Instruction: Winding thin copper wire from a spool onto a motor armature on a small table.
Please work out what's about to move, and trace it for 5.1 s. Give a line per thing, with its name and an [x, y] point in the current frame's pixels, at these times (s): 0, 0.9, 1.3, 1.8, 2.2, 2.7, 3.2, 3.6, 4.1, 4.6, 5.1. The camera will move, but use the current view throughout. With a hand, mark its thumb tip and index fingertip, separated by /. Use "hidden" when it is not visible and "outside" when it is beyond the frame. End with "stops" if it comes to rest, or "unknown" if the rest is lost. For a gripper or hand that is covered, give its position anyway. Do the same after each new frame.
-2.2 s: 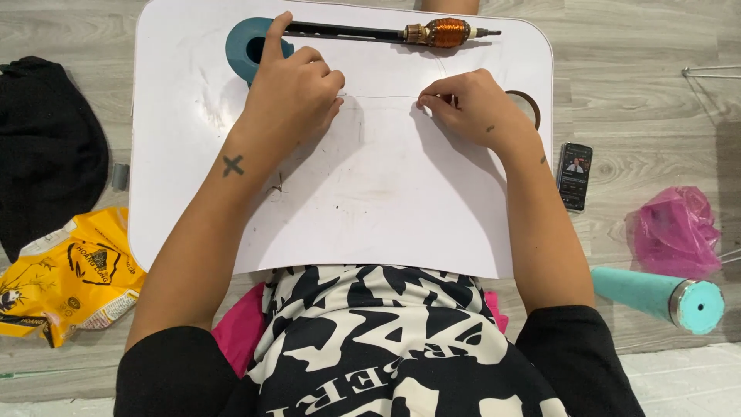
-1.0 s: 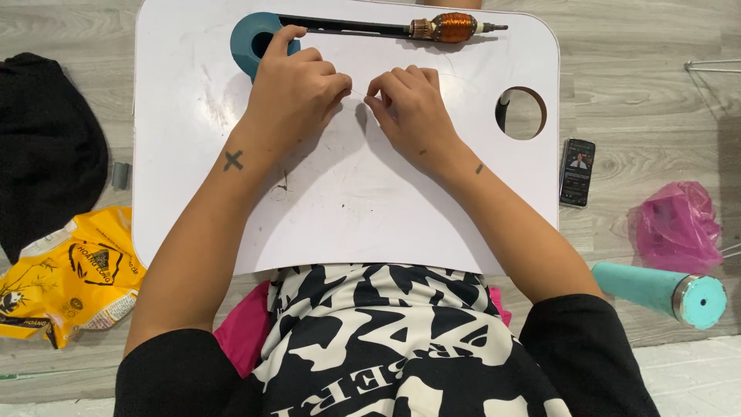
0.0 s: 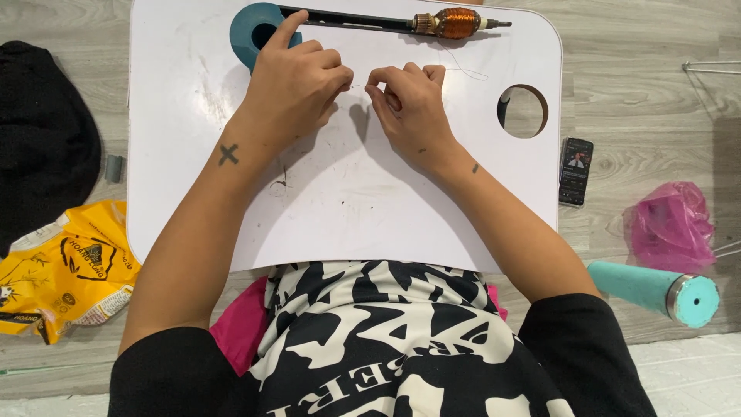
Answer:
left hand: [328, 80]/[342, 80] [338, 67]/[348, 71] [329, 77]/[343, 77] [335, 74]/[346, 77] [332, 73]/[345, 76] [332, 68]/[342, 77] [333, 70]/[344, 76] [338, 71]/[344, 79] [341, 72]/[349, 78] [344, 71]/[343, 79] [344, 77]/[346, 85]
right hand: [369, 89]/[366, 91] [349, 87]/[344, 88] [375, 102]/[374, 105] [363, 96]/[361, 89] [360, 93]/[361, 95] [364, 93]/[368, 94] [357, 88]/[349, 47] [362, 98]/[359, 62] [359, 100]/[349, 57] [359, 99]/[352, 66] [367, 97]/[357, 56]

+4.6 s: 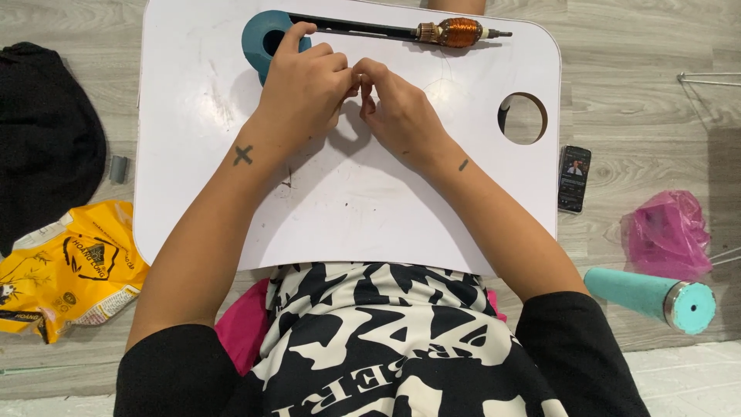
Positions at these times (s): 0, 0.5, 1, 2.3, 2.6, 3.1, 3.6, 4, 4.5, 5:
thin copper wire strand: [359, 94] [358, 93] [360, 92] [357, 95] [358, 97] [357, 97] [365, 96] [369, 89] [375, 85] [375, 83]
left hand: [348, 74]/[347, 81] [348, 79]/[350, 88] [345, 80]/[348, 89] [343, 80]/[354, 73] [348, 78]/[355, 71] [347, 77]/[355, 68] [349, 80]/[357, 79] [340, 76]/[350, 74] [360, 82]/[365, 68] [358, 81]/[363, 72]
right hand: [362, 102]/[356, 69] [370, 99]/[362, 59] [372, 100]/[364, 51] [361, 98]/[363, 37] [364, 103]/[362, 35] [359, 103]/[359, 29] [379, 105]/[366, 35] [378, 98]/[374, 94] [382, 89]/[383, 86] [386, 86]/[380, 88]

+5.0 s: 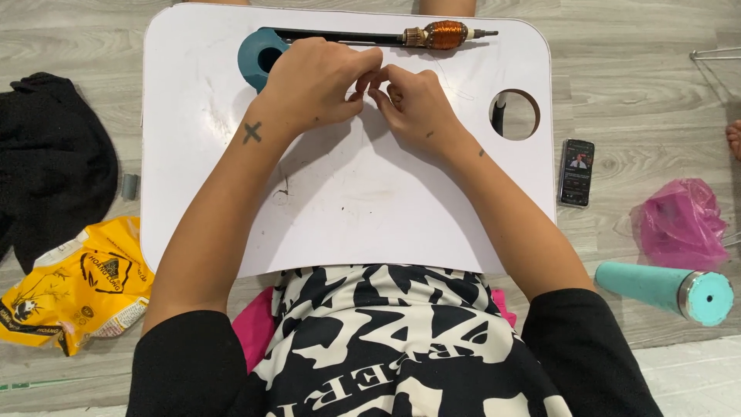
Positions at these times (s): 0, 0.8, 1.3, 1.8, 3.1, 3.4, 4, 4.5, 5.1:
left hand: [351, 89]/[355, 81] [345, 82]/[353, 80] [356, 75]/[358, 65] [351, 83]/[354, 71] [352, 74]/[355, 53] [349, 76]/[354, 46] [355, 67]/[364, 43] [352, 73]/[362, 39] [354, 74]/[358, 24]

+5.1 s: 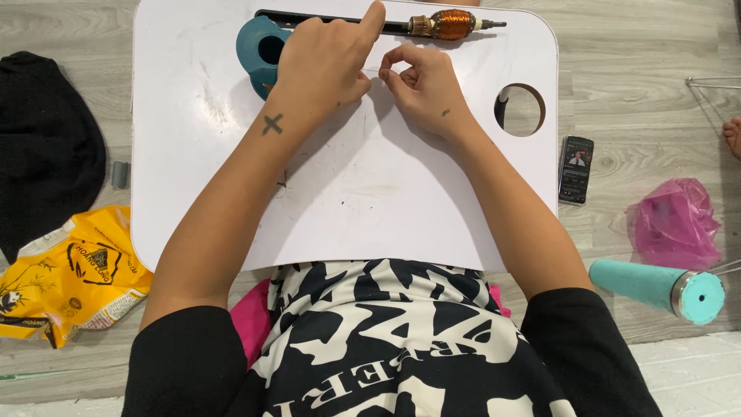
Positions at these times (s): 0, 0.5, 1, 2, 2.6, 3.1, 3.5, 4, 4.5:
teal spool of copper wire: [269, 59] [269, 59] [269, 59] [269, 59] [269, 59] [269, 59] [269, 59] [233, 51] [309, 98]
left hand: [358, 66]/[364, 13] [344, 55]/[356, 2] [353, 62]/[364, 7] [348, 55]/[358, 28] [355, 60]/[361, 28] [356, 56]/[363, 20] [346, 53]/[352, 10] [306, 16]/[311, 2] [321, 86]/[301, 66]
right hand: [387, 76]/[382, 79] [386, 73]/[382, 73] [388, 74]/[383, 75] [385, 72]/[382, 70] [387, 73]/[380, 71] [386, 74]/[383, 73] [387, 71]/[383, 68] [391, 69]/[388, 68] [393, 60]/[391, 61]

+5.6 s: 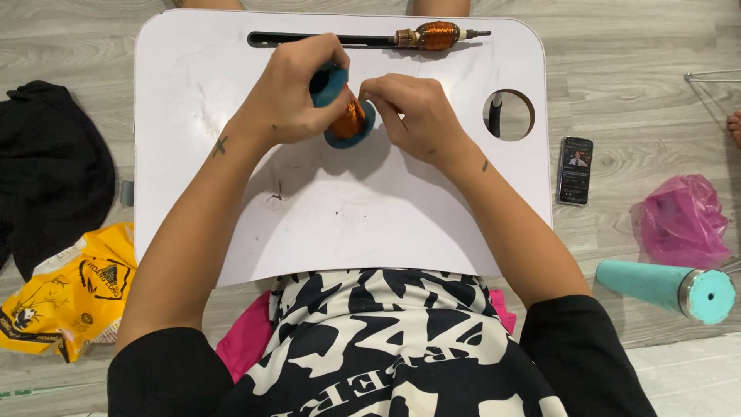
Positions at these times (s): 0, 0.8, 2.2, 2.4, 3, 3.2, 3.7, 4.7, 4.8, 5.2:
teal spool of copper wire: [339, 107] [320, 55] [341, 65] [326, 62] [336, 67] [337, 64] [355, 83] [327, 70] stops
thin copper wire strand: [362, 97] [355, 79] [361, 80] [363, 71] [377, 63] [377, 63] [371, 67] [361, 76] [360, 76] [359, 82]
left hand: [346, 92]/[340, 75] [287, 39]/[322, 44] [349, 90]/[336, 66] [353, 76]/[350, 58] [368, 60]/[355, 58] [369, 67]/[326, 29] [381, 93]/[369, 76] [358, 77]/[342, 59] [357, 76]/[341, 57] [357, 70]/[342, 63]
right hand: [376, 99]/[363, 96] [374, 85]/[360, 90] [368, 93]/[364, 89] [378, 78]/[370, 67] [387, 70]/[389, 67] [386, 70]/[388, 69] [386, 69]/[385, 67] [366, 79]/[367, 67] [369, 80]/[367, 66] [369, 91]/[370, 61]

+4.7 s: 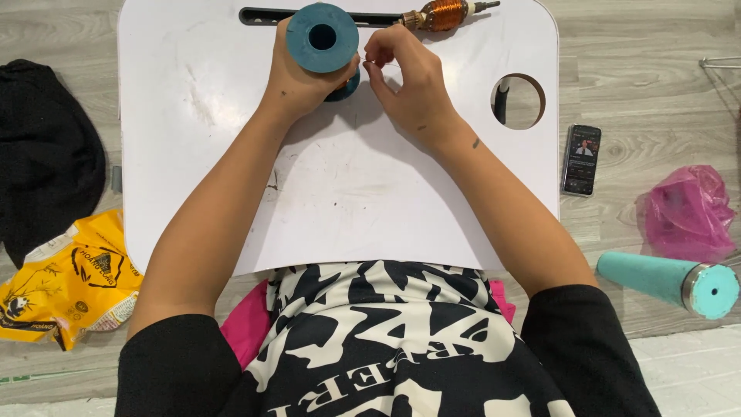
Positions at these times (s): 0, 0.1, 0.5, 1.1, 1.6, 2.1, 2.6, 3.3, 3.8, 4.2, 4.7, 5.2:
teal spool of copper wire: [326, 53] [326, 52] [327, 52] [329, 50] [333, 50] [323, 42] [308, 27] outside [40, 2] outside outside [248, 29]
thin copper wire strand: [362, 60] [362, 60] [361, 67] hidden hidden hidden hidden hidden hidden hidden [222, 65] [306, 95]
left hand: [360, 61]/[343, 41] [358, 60]/[341, 39] [358, 53]/[342, 46] [359, 61]/[345, 41] [365, 59]/[349, 41] [351, 60]/[332, 24] [340, 47]/[317, 11] outside outside outside outside [300, 60]/[263, 9]
right hand: [368, 63]/[369, 50] [371, 64]/[369, 49] [371, 76]/[372, 43] [366, 73]/[355, 31] [372, 77]/[368, 11] [369, 85]/[353, 32] [475, 27]/outside [480, 25]/[478, 25] [474, 29]/[474, 24] [474, 35]/[471, 19] [455, 12]/outside [320, 117]/[321, 55]

